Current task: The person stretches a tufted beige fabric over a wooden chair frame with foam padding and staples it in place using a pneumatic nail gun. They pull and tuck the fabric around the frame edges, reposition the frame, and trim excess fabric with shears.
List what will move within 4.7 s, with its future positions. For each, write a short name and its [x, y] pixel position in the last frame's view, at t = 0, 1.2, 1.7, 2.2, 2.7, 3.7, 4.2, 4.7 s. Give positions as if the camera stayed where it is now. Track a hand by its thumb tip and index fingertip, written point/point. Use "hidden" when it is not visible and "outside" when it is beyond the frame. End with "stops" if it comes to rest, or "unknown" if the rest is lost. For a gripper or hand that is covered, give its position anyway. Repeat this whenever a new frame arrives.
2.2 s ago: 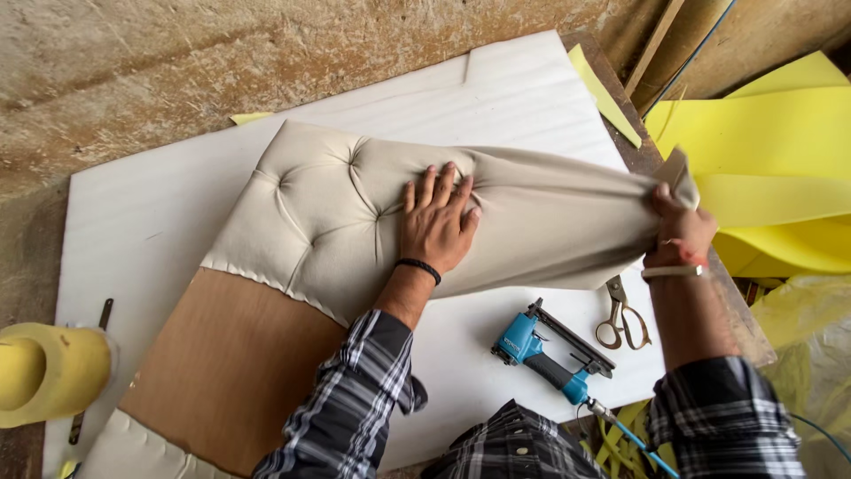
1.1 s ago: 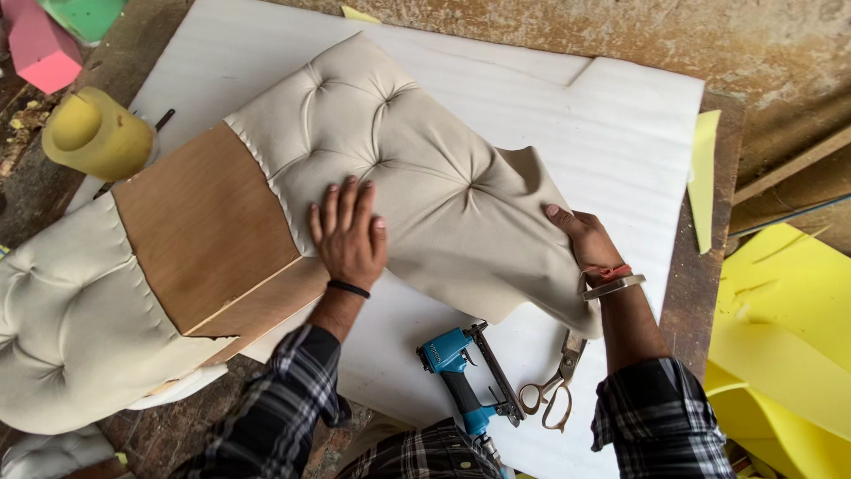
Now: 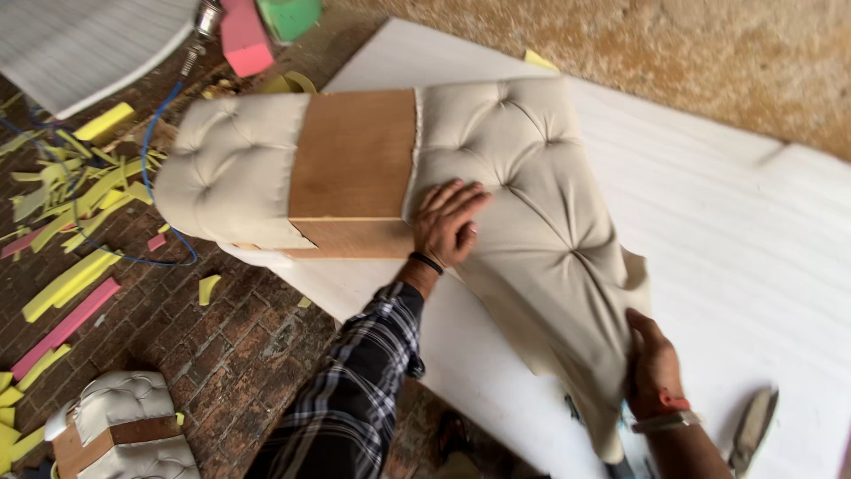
padded wooden chair frame: [359, 166] [385, 230] [408, 266] stops
tufted beige fabric: [532, 213] [511, 222] [516, 234] [506, 213] [509, 217] [524, 251] [511, 245] [513, 252]
left hand: [473, 220]/[486, 193] [591, 391]/[549, 349] [510, 360]/[524, 335] [544, 360]/[528, 310] [547, 354]/[544, 351] [578, 315]/[576, 273] [576, 310]/[576, 275] [554, 383]/[580, 315]
right hand: [633, 313]/[614, 315] [605, 345]/[591, 327] [598, 374]/[568, 338] [579, 369]/[541, 300] [579, 383]/[568, 343] [637, 353]/[598, 352] [557, 409]/[550, 390] [592, 376]/[587, 365]

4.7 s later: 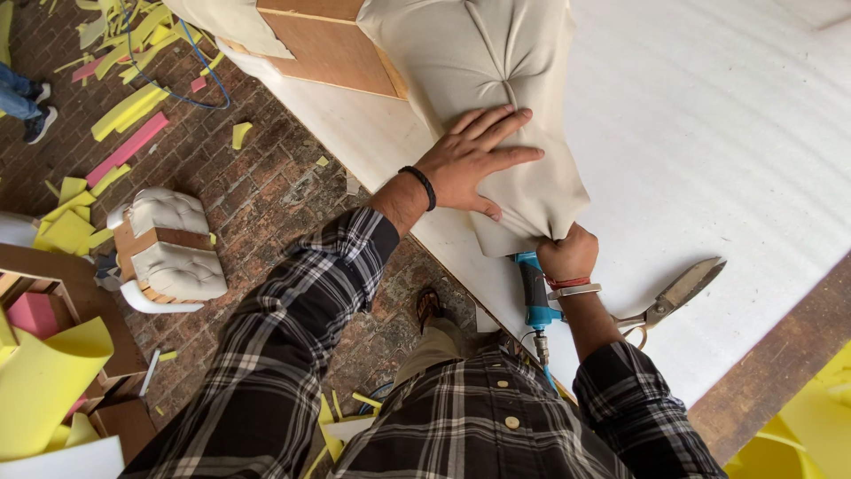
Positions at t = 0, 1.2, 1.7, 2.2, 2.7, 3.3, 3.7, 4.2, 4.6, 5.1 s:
padded wooden chair frame: [332, 40] [293, 35] [289, 57] [325, 42] [355, 25] [375, 13] [374, 5] outside outside outside
tufted beige fabric: [492, 87] [487, 91] [487, 92] [485, 62] [486, 44] [473, 64] [469, 58] [475, 60] [495, 33] [435, 88]
blue pneumatic staple gun: [537, 290] [537, 290] [537, 290] [537, 290] [537, 290] [587, 285] [593, 278] [596, 274] [605, 225] [595, 234]
left hand: [496, 217]/[535, 152] [536, 253]/[543, 215] [551, 245]/[538, 215] [574, 240]/[557, 198] [547, 239]/[562, 215] [526, 193]/[516, 198] [521, 192]/[514, 188] [530, 199]/[530, 182] [563, 205]/[576, 177] [436, 278]/[440, 269]
right hand: [551, 237]/[549, 227] [504, 262]/[509, 262] [579, 296]/[581, 278] [604, 244]/[604, 231] [605, 232]/[580, 238] [537, 300]/[569, 292] [554, 274]/[539, 265] [566, 259]/[567, 259] [581, 214]/[605, 195] [471, 222]/[450, 227]

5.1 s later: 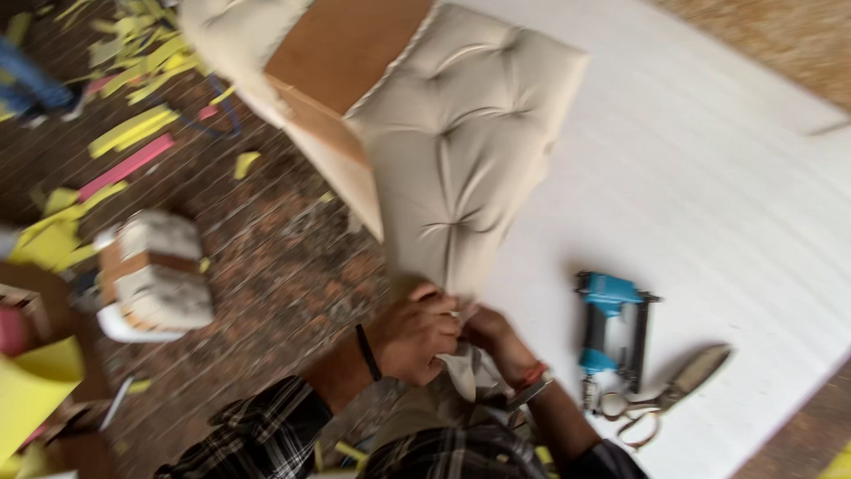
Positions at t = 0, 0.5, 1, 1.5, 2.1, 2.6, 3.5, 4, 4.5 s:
padded wooden chair frame: [348, 73] [326, 87] [337, 68] [354, 63] [367, 93] [392, 64] stops
tufted beige fabric: [459, 166] [464, 189] [467, 181] [472, 174] [467, 177] [457, 169] stops
blue pneumatic staple gun: [612, 323] [612, 323] [612, 323] [612, 323] [612, 323] [612, 323] [532, 312] [535, 291] [543, 290]
left hand: [447, 356]/[451, 345] [466, 253]/[480, 230] [481, 241]/[483, 238] [502, 276]/[500, 256] [496, 255]/[497, 201] [476, 255]/[454, 193] [468, 254]/[454, 192] [464, 260]/[459, 192] [465, 264]/[462, 191]
right hand: [484, 298]/[461, 298] [496, 261]/[486, 251] [526, 261]/[513, 250] [540, 271]/[523, 270] [493, 263]/[488, 264] [494, 270]/[498, 279] [544, 338]/[537, 297] [544, 305]/[518, 269] [551, 304]/[545, 267]

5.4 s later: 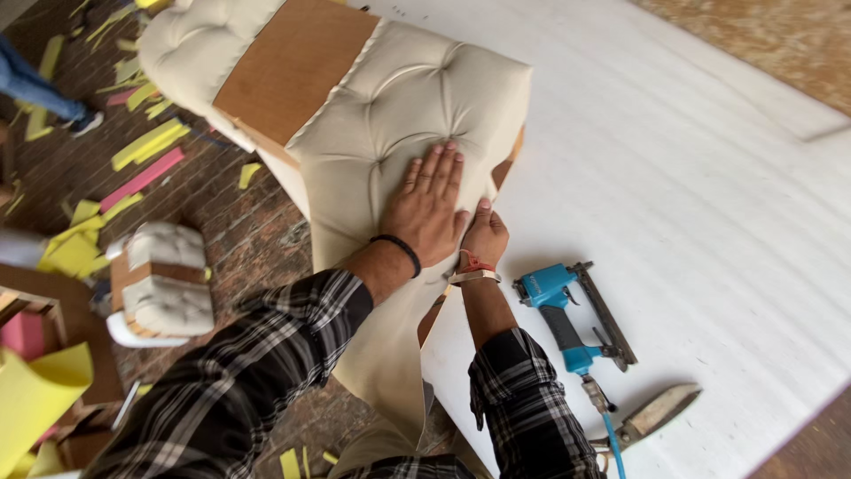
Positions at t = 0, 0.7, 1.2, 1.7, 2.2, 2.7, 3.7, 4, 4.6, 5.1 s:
blue pneumatic staple gun: [569, 313] [570, 307] [518, 240] [514, 277] [489, 329] [505, 271] [495, 292] [509, 267] [506, 244] [511, 239]
left hand: [463, 211]/[452, 154] [460, 214]/[458, 154] [451, 213]/[454, 153] [450, 221]/[454, 154] [450, 214]/[456, 153] [448, 221]/[453, 153] [442, 221]/[459, 162] [444, 221]/[462, 161] [445, 213]/[464, 158] [449, 213]/[468, 158]
right hand: [487, 193]/[466, 197] [541, 323]/[575, 296] [503, 232]/[499, 232] [501, 265]/[492, 261] [473, 316]/[467, 313] [524, 243]/[490, 249] [492, 264]/[474, 282] [486, 253]/[492, 269] [515, 271]/[504, 223] [524, 261]/[506, 227]

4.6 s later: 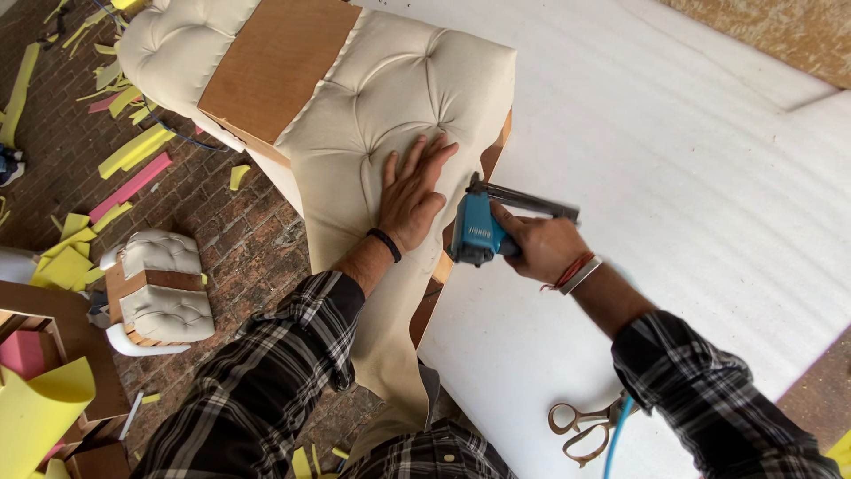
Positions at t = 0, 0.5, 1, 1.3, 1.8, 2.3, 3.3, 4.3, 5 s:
padded wooden chair frame: [277, 77] [277, 77] [271, 77] [270, 78] [243, 81] stops
tufted beige fabric: [386, 153] [390, 152] [389, 155] [391, 159] [416, 158] stops
blue pneumatic staple gun: [499, 226] [506, 220] [536, 244] [523, 283] [332, 267] [259, 156] [291, 38] [278, 84] [257, 69]
left hand: [437, 200]/[452, 144] [441, 200]/[456, 144] [448, 190]/[463, 139] [464, 188]/[487, 158] [280, 298]/[289, 238] [192, 188]/[199, 184] [245, 24]/[253, 24] [318, 13]/outside [329, 44]/[334, 40]
right hand: [509, 253]/[496, 207] [517, 243]/[497, 211] [516, 261]/[528, 245] [519, 284]/[501, 255] [322, 271]/[332, 238] [248, 156]/[259, 131] [286, 32]/[299, 31] [270, 71]/[302, 77] [251, 58]/[278, 59]

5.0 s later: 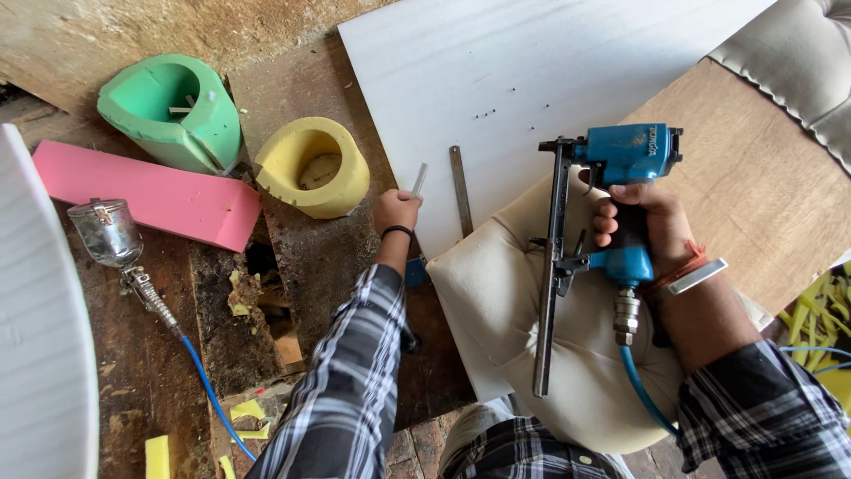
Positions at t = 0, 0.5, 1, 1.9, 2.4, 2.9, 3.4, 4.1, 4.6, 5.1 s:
padded wooden chair frame: [745, 193] [745, 193] [745, 193] [745, 193] [745, 193] [745, 193] [778, 191] [808, 135] [828, 103] outside
tufted beige fabric: [804, 67] [804, 67] [804, 67] [804, 67] [804, 67] [804, 67] [842, 103] [743, 128] [744, 135] [761, 132]
blue pneumatic staple gun: [612, 200] [610, 192] [806, 243] outside outside outside outside outside outside [850, 86]
strip of staples: [419, 180] [492, 176] [700, 248] hidden hidden hidden hidden hidden hidden hidden
left hand: [418, 196]/[408, 192] [466, 210]/[458, 192] [660, 265]/[649, 243] outside outside outside outside outside/[836, 25] [831, 68]/[802, 38] [836, 65]/[805, 37]
right hand: [618, 189]/[588, 178] [625, 184]/[583, 156] [831, 259]/[765, 206] outside outside outside outside outside outside [834, 71]/outside

